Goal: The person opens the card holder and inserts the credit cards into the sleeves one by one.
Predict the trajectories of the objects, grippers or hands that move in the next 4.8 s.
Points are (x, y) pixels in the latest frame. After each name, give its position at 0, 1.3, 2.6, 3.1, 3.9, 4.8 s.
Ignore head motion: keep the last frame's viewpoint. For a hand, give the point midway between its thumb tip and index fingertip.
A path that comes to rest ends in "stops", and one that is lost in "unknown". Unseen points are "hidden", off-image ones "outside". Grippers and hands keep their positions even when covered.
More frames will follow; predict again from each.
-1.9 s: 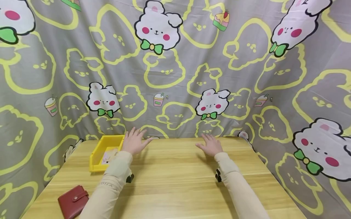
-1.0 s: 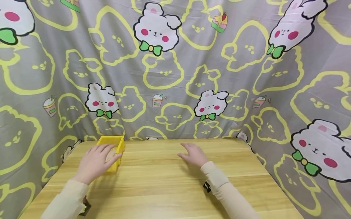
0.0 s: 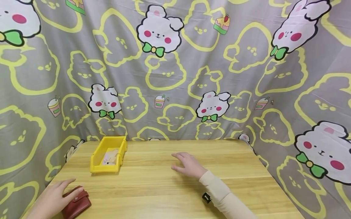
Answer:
red card holder: (77, 204) (115, 194) (150, 174) (149, 173) (160, 171) (177, 166)
left hand: (76, 186) (114, 196) (148, 176) (141, 178) (153, 176) (171, 170)
right hand: (172, 162) (174, 163) (152, 176) (151, 177) (162, 174) (180, 170)

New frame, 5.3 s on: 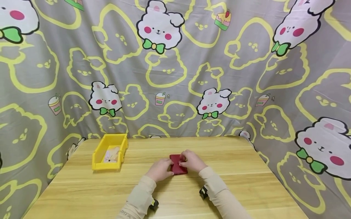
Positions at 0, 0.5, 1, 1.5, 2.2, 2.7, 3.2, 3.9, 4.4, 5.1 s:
red card holder: (178, 164) (178, 164) (178, 165) (178, 165) (178, 164) (179, 164) (181, 164) (181, 162) (173, 162) (170, 163)
right hand: (180, 163) (179, 164) (181, 162) (193, 158) (195, 165) (192, 171) unknown

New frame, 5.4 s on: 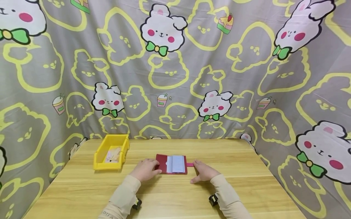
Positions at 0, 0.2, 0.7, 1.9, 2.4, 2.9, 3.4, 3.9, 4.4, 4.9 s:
left hand: (160, 170) (159, 168) (147, 157) (115, 144) (114, 145) (114, 145) (114, 146) (112, 145) (113, 146) (115, 149)

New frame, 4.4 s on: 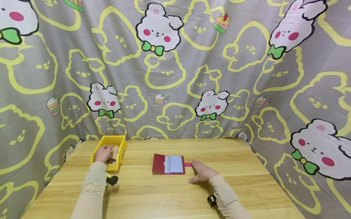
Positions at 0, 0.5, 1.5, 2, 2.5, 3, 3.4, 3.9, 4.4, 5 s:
beige credit card: (114, 152) (114, 151) (124, 134) (147, 141) (162, 156) (164, 162) (164, 163) (165, 164) (166, 163) (169, 163)
left hand: (110, 147) (112, 150) (118, 132) (143, 139) (158, 154) (160, 160) (159, 161) (161, 162) (161, 162) (165, 163)

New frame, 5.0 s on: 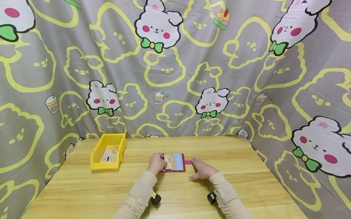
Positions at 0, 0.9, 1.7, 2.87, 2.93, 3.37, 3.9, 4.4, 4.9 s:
beige credit card: (169, 161) (175, 162) (175, 160) (161, 162) stops
left hand: (165, 161) (171, 164) (175, 163) (131, 154) (127, 151) (109, 141) (105, 143) (107, 145) (112, 148)

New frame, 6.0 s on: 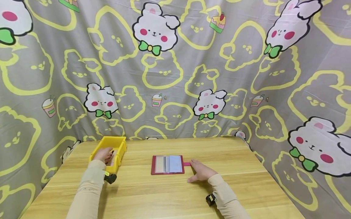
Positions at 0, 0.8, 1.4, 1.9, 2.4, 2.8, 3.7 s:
beige credit card: (112, 158) (112, 156) (114, 152) (111, 152) (111, 149) (111, 147) (134, 143)

